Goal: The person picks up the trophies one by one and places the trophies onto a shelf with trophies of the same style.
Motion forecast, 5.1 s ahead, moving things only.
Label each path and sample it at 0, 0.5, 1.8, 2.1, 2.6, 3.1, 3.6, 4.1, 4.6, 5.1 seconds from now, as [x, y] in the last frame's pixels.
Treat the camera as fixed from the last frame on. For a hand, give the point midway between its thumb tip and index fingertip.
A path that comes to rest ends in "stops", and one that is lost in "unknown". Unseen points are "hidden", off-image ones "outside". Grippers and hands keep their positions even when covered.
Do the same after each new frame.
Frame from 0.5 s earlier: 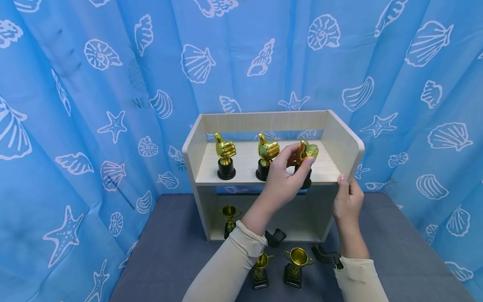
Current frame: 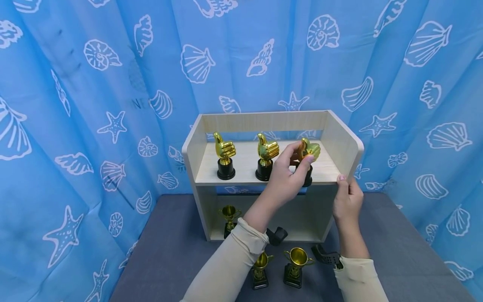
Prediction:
left hand: [315, 150] [316, 149] [316, 145] [316, 145] [313, 148] [312, 152] [310, 159] [309, 167] [305, 172] [301, 178]

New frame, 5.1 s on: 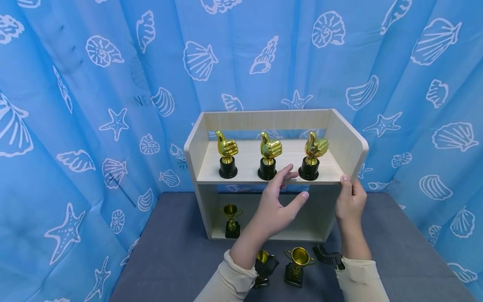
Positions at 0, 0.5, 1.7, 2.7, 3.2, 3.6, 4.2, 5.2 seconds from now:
left hand: [304, 178] [300, 183] [286, 199] [271, 201] [263, 199] [254, 197] [239, 192] [215, 186]

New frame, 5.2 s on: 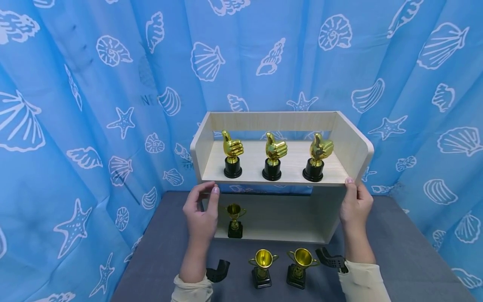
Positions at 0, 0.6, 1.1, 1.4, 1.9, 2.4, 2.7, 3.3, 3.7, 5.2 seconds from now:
left hand: [220, 186] [211, 182] [207, 180] [206, 178] [205, 175] [207, 172] [208, 167] [211, 167] [211, 170] [210, 178]

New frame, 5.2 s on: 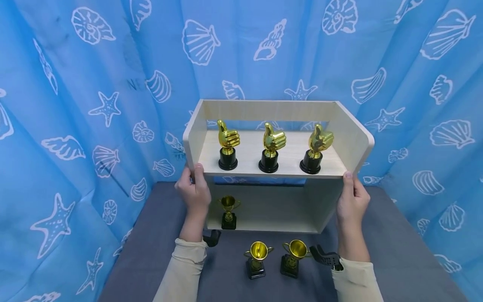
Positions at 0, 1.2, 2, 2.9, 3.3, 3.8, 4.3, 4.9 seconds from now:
right hand: [351, 171] [358, 193] [308, 220] [298, 243] [297, 248] stops

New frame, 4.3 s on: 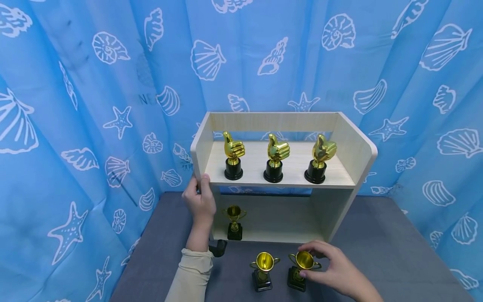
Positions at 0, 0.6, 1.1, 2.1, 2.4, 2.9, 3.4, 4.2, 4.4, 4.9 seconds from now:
gold two-handled cup trophy: [300, 270] [300, 270] [300, 269] [300, 269] [300, 268] [300, 265] [299, 263] [297, 258] [297, 257] [295, 253]
right hand: [303, 260] [302, 259] [299, 259] [298, 258] [299, 257] [300, 254] [300, 252] [298, 247] [297, 246] [296, 241]

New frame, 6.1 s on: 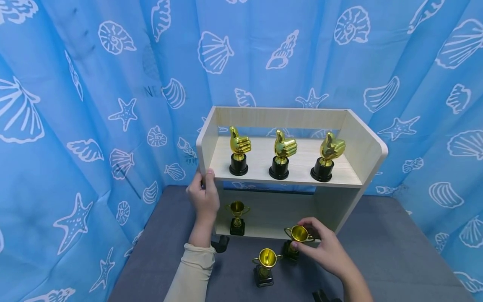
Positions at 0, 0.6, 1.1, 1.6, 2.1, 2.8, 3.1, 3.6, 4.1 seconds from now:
gold two-handled cup trophy: [295, 242] [293, 237] [291, 233] [289, 231] [286, 230] [283, 229] [282, 227] [280, 225] [279, 224]
right hand: [298, 234] [296, 230] [294, 225] [293, 222] [290, 221] [286, 219] [285, 218] [284, 215] [282, 213]

